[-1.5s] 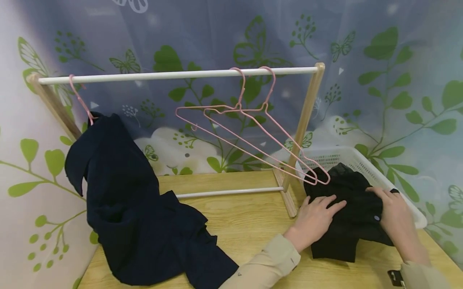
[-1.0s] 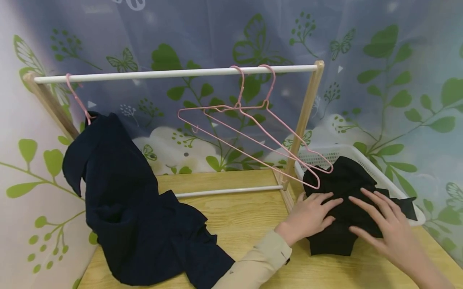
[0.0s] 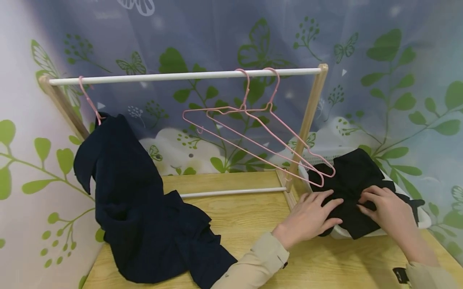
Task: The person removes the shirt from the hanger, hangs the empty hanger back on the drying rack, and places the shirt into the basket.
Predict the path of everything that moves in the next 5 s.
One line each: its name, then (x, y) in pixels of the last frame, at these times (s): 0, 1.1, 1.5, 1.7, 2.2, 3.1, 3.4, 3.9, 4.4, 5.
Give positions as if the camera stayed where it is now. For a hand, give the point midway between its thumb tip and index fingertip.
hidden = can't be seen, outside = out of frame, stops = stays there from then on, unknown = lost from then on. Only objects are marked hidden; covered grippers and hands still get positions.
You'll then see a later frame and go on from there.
navy collared shirt: (145, 210) (145, 210) (145, 210) (145, 210) (145, 210) (145, 210) (145, 210) (148, 217) (150, 213) (161, 200)
pink wire hanger: (101, 128) (101, 128) (101, 128) (101, 128) (101, 128) (101, 128) (101, 128) (116, 130) (122, 130) (137, 120)
left hand: (336, 206) (339, 224) (326, 212) (311, 209) (259, 201) (106, 163) (98, 166) (124, 164) (129, 162) (129, 161)
right hand: (348, 203) (341, 212) (338, 201) (325, 205) (283, 207) (198, 180) (169, 173) (133, 166) (150, 154) (179, 144)

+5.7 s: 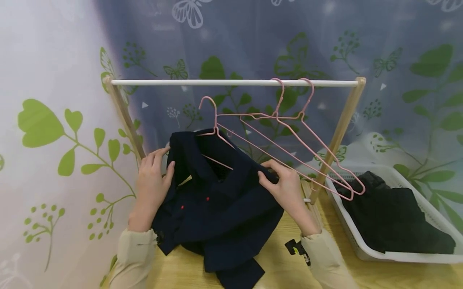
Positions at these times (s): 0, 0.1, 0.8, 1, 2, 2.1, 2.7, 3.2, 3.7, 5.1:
navy collared shirt: (216, 205) (219, 210) (234, 226) (236, 227) (242, 227) (245, 227) (246, 227) (246, 228) (240, 233) (245, 227)
pink wire hanger: (215, 148) (219, 153) (234, 185) (235, 186) (250, 186) (253, 186) (253, 186) (251, 186) (238, 192) (219, 190)
left hand: (175, 155) (177, 156) (195, 180) (195, 182) (197, 185) (198, 185) (203, 185) (206, 184) (226, 184) (199, 181)
right hand: (258, 169) (263, 174) (284, 197) (284, 196) (296, 190) (300, 188) (299, 190) (295, 191) (281, 199) (312, 183)

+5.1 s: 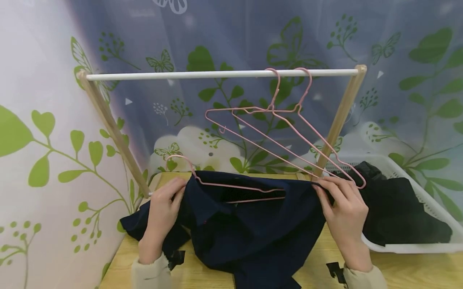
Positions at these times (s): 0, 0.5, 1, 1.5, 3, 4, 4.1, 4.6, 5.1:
navy collared shirt: (242, 229) (243, 230) (243, 225) (245, 228) (246, 229) (232, 231) (232, 231) (232, 238) (232, 240)
pink wire hanger: (213, 191) (215, 193) (211, 188) (209, 190) (221, 192) (215, 190) (219, 193) (238, 200) (240, 203)
left hand: (191, 183) (200, 188) (192, 182) (189, 184) (205, 189) (198, 183) (203, 184) (222, 190) (225, 192)
right hand: (311, 181) (306, 187) (299, 183) (306, 185) (313, 182) (306, 181) (304, 182) (273, 198) (270, 203)

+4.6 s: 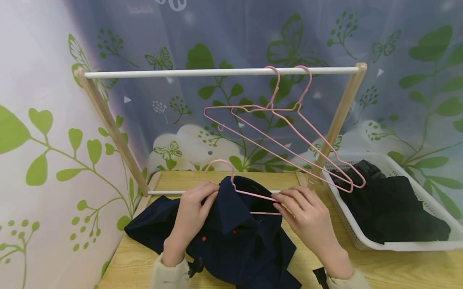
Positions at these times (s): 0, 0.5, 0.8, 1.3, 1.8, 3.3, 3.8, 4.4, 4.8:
pink wire hanger: (237, 199) (240, 201) (240, 201) (254, 196) (280, 188) (257, 119) (246, 129) stops
left hand: (222, 189) (225, 190) (225, 191) (222, 189) (202, 187) (193, 183) (208, 186) (217, 187) (243, 199)
right hand: (273, 197) (269, 202) (273, 203) (290, 195) (315, 186) (281, 123) (267, 134) (274, 146) (280, 160)

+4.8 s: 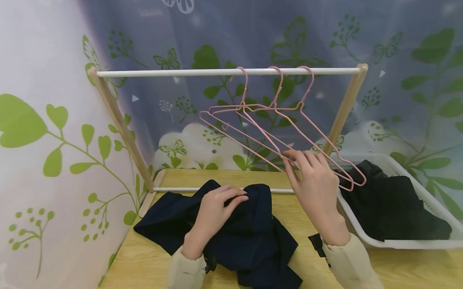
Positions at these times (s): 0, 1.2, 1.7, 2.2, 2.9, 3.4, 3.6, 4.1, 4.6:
navy collared shirt: (234, 230) (222, 229) (224, 228) (232, 230) (243, 231) (240, 233) (241, 232) (249, 235) (248, 229)
left hand: (246, 195) (176, 205) (170, 218) (191, 199) (235, 232) (209, 201) (214, 203) (241, 237) (242, 228)
right hand: (282, 157) (256, 220) (262, 235) (267, 240) (268, 254) (273, 247) (274, 245) (264, 244) (258, 231)

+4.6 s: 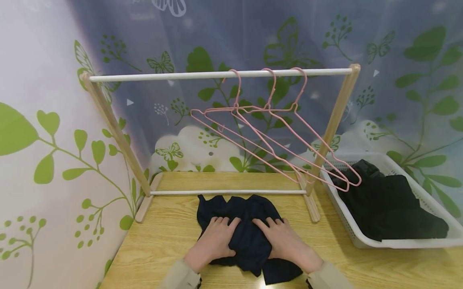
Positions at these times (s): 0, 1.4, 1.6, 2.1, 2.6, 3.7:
navy collared shirt: (245, 231) (317, 211) (334, 213) (383, 202) (418, 194) (390, 200)
left hand: (239, 231) (299, 208) (317, 207) (359, 197) (388, 190) (376, 211)
right hand: (255, 233) (327, 205) (348, 205) (406, 198) (443, 190) (387, 207)

